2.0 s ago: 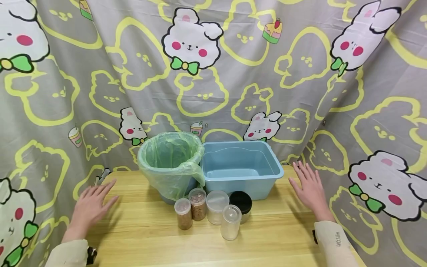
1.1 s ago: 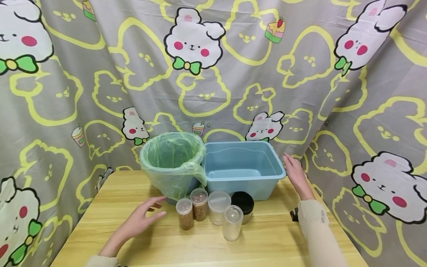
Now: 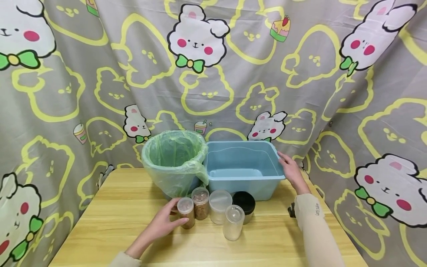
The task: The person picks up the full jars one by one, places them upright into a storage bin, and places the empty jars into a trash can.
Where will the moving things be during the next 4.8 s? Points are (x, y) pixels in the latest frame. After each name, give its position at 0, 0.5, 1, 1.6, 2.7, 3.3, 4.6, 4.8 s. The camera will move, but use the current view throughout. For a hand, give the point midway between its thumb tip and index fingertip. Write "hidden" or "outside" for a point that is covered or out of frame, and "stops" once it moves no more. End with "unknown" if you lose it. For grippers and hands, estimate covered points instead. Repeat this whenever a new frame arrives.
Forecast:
small clear jar of brown food with frosted lid: (187, 212) (186, 213) (185, 214) (187, 203) (220, 162) (225, 152) (228, 162) (227, 162)
left hand: (187, 211) (188, 211) (187, 211) (188, 201) (223, 159) (227, 149) (230, 158) (230, 158)

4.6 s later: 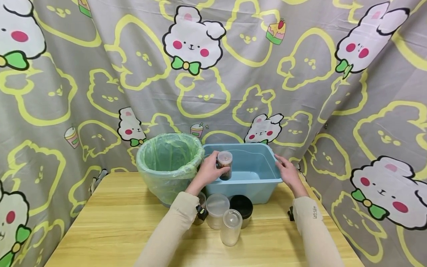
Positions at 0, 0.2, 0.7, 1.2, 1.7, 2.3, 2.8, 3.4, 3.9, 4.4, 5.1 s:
small clear jar of brown food with frosted lid: (225, 165) (224, 165) (224, 168) (225, 172) (225, 173) (225, 173) (224, 175) hidden hidden (221, 176) (221, 176)
left hand: (227, 161) (227, 161) (226, 166) (228, 171) (226, 172) (225, 172) (224, 174) (225, 168) (231, 168) (209, 192) (199, 200)

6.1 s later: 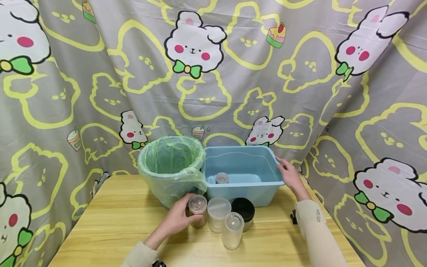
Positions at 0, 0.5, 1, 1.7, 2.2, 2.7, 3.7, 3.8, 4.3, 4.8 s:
clear jar of brown nuts with clear lid: (197, 211) (198, 207) (197, 203) (199, 191) (209, 182) (222, 174) (238, 163) (237, 163) (236, 166) (237, 169)
left hand: (200, 208) (200, 205) (199, 201) (201, 188) (210, 179) (223, 170) (239, 157) (238, 157) (238, 161) (241, 165)

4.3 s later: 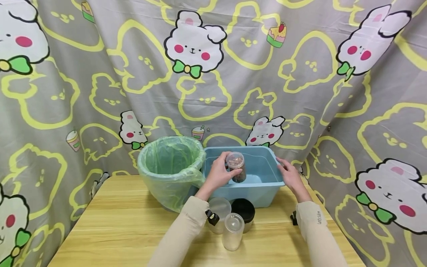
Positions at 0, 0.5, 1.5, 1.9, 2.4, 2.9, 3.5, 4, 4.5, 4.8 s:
clear jar of brown nuts with clear lid: (236, 166) (238, 169) (240, 175) (238, 176) (238, 179) stops
left hand: (238, 162) (241, 165) (242, 176) (240, 176) (239, 180) (238, 179) (250, 171) (239, 198) (217, 206) (186, 175)

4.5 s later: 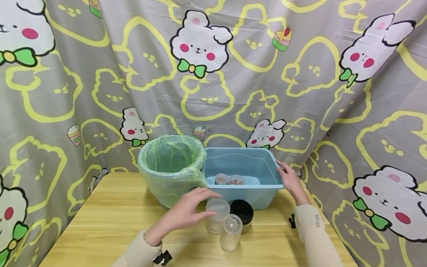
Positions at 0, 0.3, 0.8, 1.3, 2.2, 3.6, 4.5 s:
left hand: (218, 206) (188, 175) (143, 141) (147, 144) stops
right hand: (279, 164) (279, 164) (280, 164) (279, 163) (285, 156) (230, 228) (230, 228)

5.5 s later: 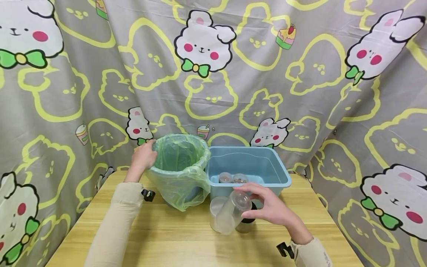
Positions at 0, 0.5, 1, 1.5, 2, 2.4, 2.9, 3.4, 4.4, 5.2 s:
tall empty clear jar: (232, 212) (229, 191) (222, 169) (208, 151) (192, 143) (183, 144) (182, 154) (181, 159) (182, 165) hidden
right hand: (239, 203) (241, 183) (234, 161) (218, 143) (199, 134) (188, 136) (181, 147) (177, 156) (181, 165) (181, 164)

